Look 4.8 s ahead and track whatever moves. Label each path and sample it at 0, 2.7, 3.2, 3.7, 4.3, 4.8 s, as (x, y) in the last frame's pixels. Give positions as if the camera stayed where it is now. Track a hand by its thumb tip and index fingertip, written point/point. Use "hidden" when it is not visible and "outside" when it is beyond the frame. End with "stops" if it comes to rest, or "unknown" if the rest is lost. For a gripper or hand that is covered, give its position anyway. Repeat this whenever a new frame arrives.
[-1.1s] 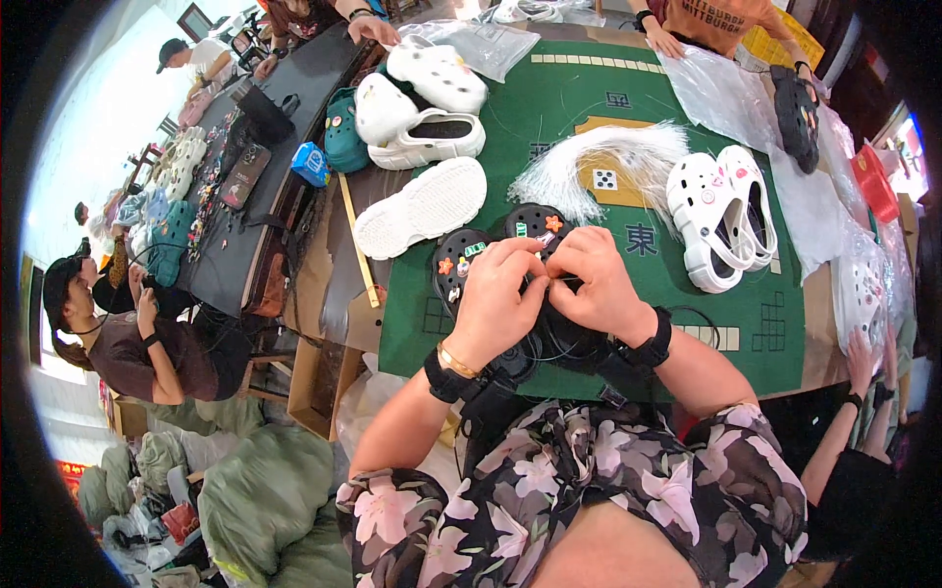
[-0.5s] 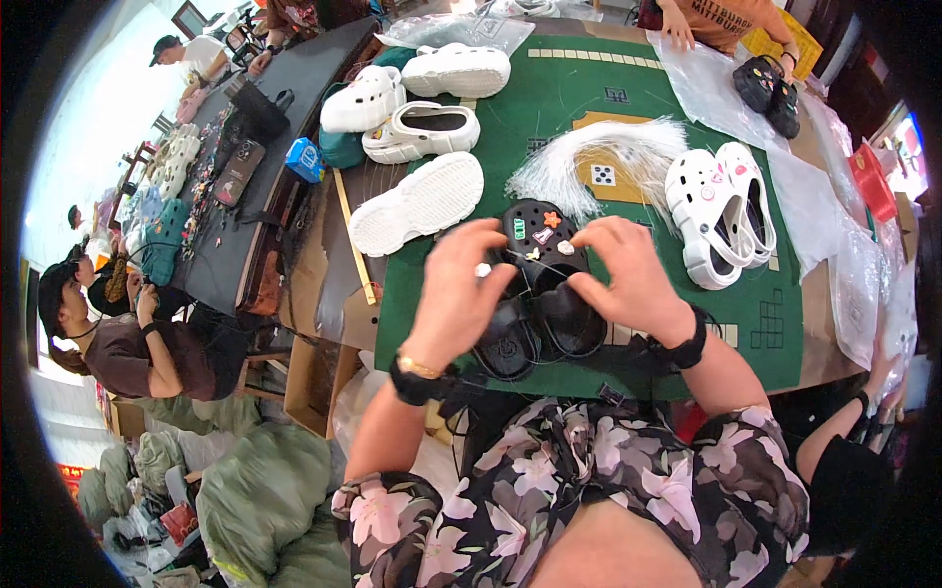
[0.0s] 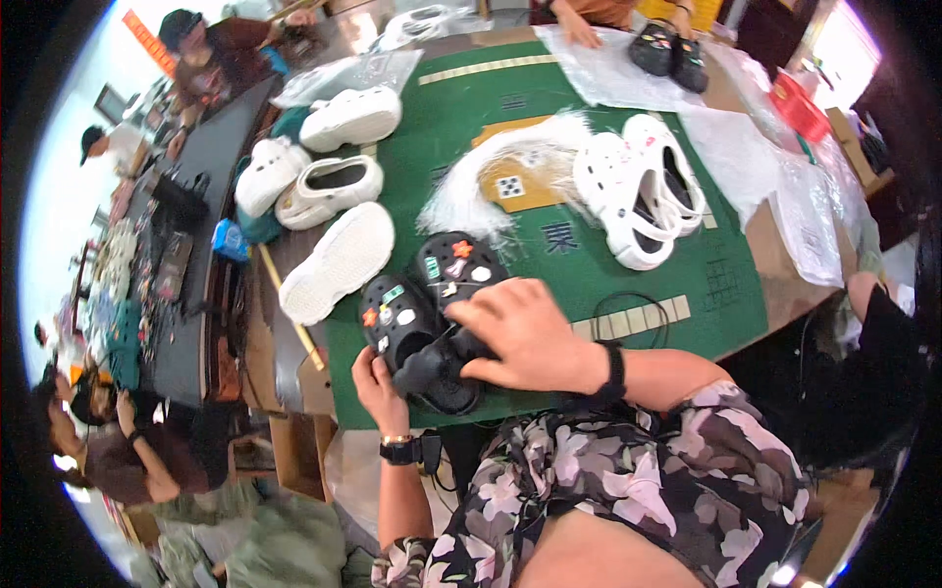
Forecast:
pair of black clogs with charms: (437, 316) (748, 266) stops
white clog with pink charms: (337, 262) (337, 262) (337, 262) (337, 262) (337, 262) (430, 332)
white clog with rainbow charms: (330, 190) (330, 190) (340, 188) (350, 218) (356, 264) (351, 263)
left hand: (373, 359)/(369, 349) (334, 265)/(319, 248) (345, 220)/(339, 189) (336, 225)/(336, 221) (325, 339)/(294, 307) (447, 373)/(432, 373)

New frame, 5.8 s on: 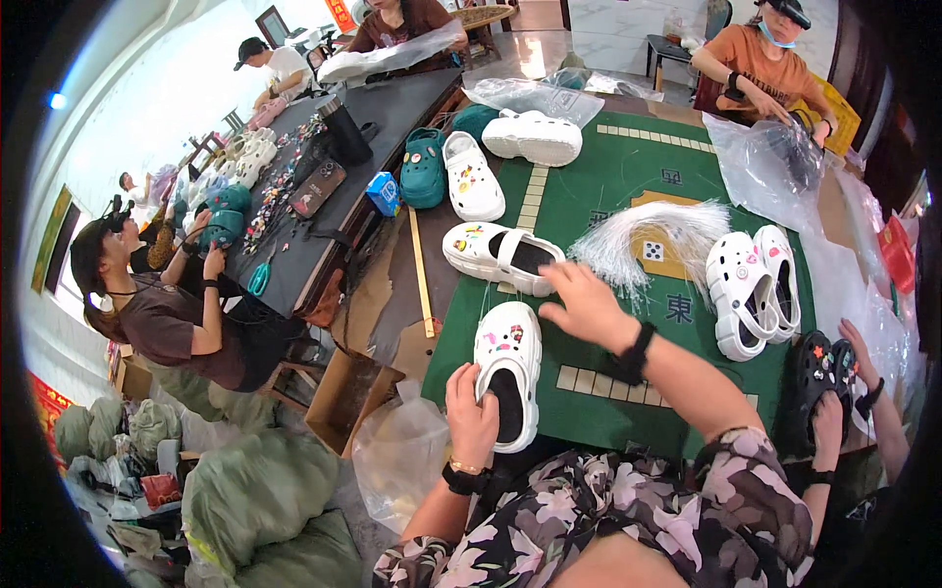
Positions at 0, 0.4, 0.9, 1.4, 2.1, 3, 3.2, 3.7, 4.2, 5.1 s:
white clog with pink charms: (506, 373) (480, 355) (525, 330) stops
white clog with rainbow charms: (503, 257) (522, 280) (587, 330) (587, 334) stops
thin white plastic tag string: hidden hidden hidden hidden (661, 273) (713, 253) (702, 315) (615, 391) (599, 371) (608, 363)
left hand: (486, 396)/(476, 367) (459, 377)/(450, 359) (504, 364)/(501, 343) (522, 345)/(523, 317) (563, 357)/(560, 331) (557, 356)/(557, 334) (549, 356)/(546, 330) (502, 345)/(508, 332) (518, 345)/(522, 332) (569, 311)/(579, 300)
right hand: (544, 314)/(544, 272) (561, 325)/(574, 301) (622, 369)/(632, 341) (592, 341)/(599, 322) (655, 280)/(654, 266) (719, 250)/(716, 251) (712, 302)/(709, 299) (636, 402)/(641, 398) (608, 387)/(612, 382) (627, 408)/(630, 402)

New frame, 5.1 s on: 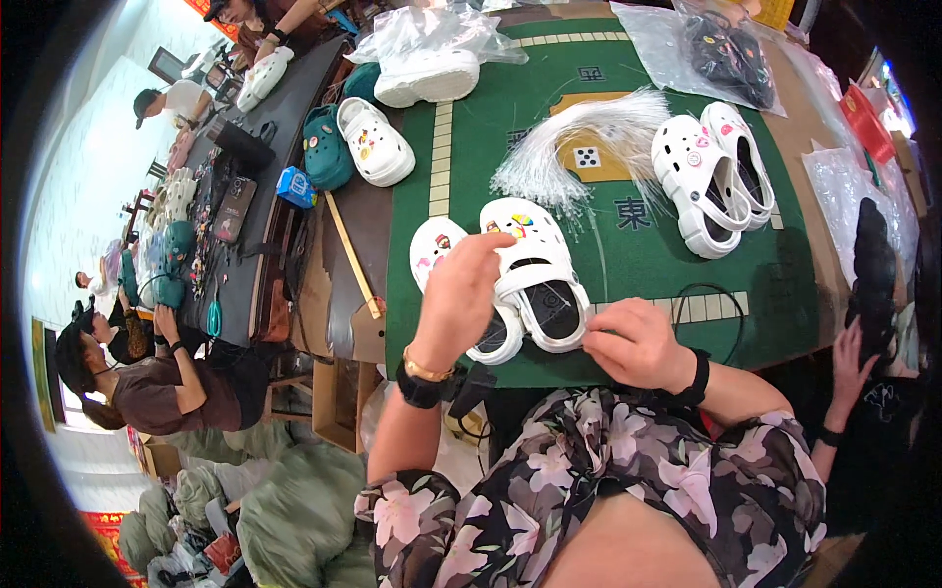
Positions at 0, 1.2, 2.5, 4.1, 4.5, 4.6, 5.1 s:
thin white plastic tag string: (556, 301) (547, 312) (506, 268) (507, 270) (503, 268) (507, 267) (536, 264)
left hand: (493, 255)/(503, 240) (519, 271)/(519, 272) (480, 259)/(492, 245) (493, 274)/(497, 259) (497, 274)/(498, 259) (505, 274)/(503, 263) (530, 269)/(527, 264)
right hand: (595, 343)/(595, 338) (576, 377)/(565, 367) (524, 266)/(522, 260) (522, 274)/(528, 272) (518, 273)/(523, 271) (524, 272)/(528, 270) (546, 264)/(550, 263)

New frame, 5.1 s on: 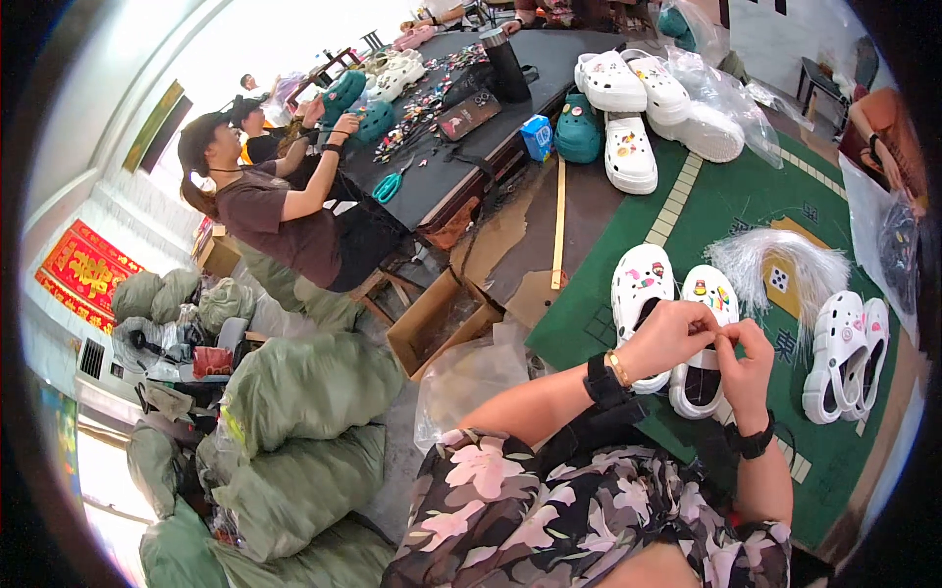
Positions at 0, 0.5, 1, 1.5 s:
thin white plastic tag string: (717, 334) (720, 331) (725, 329) (730, 320)

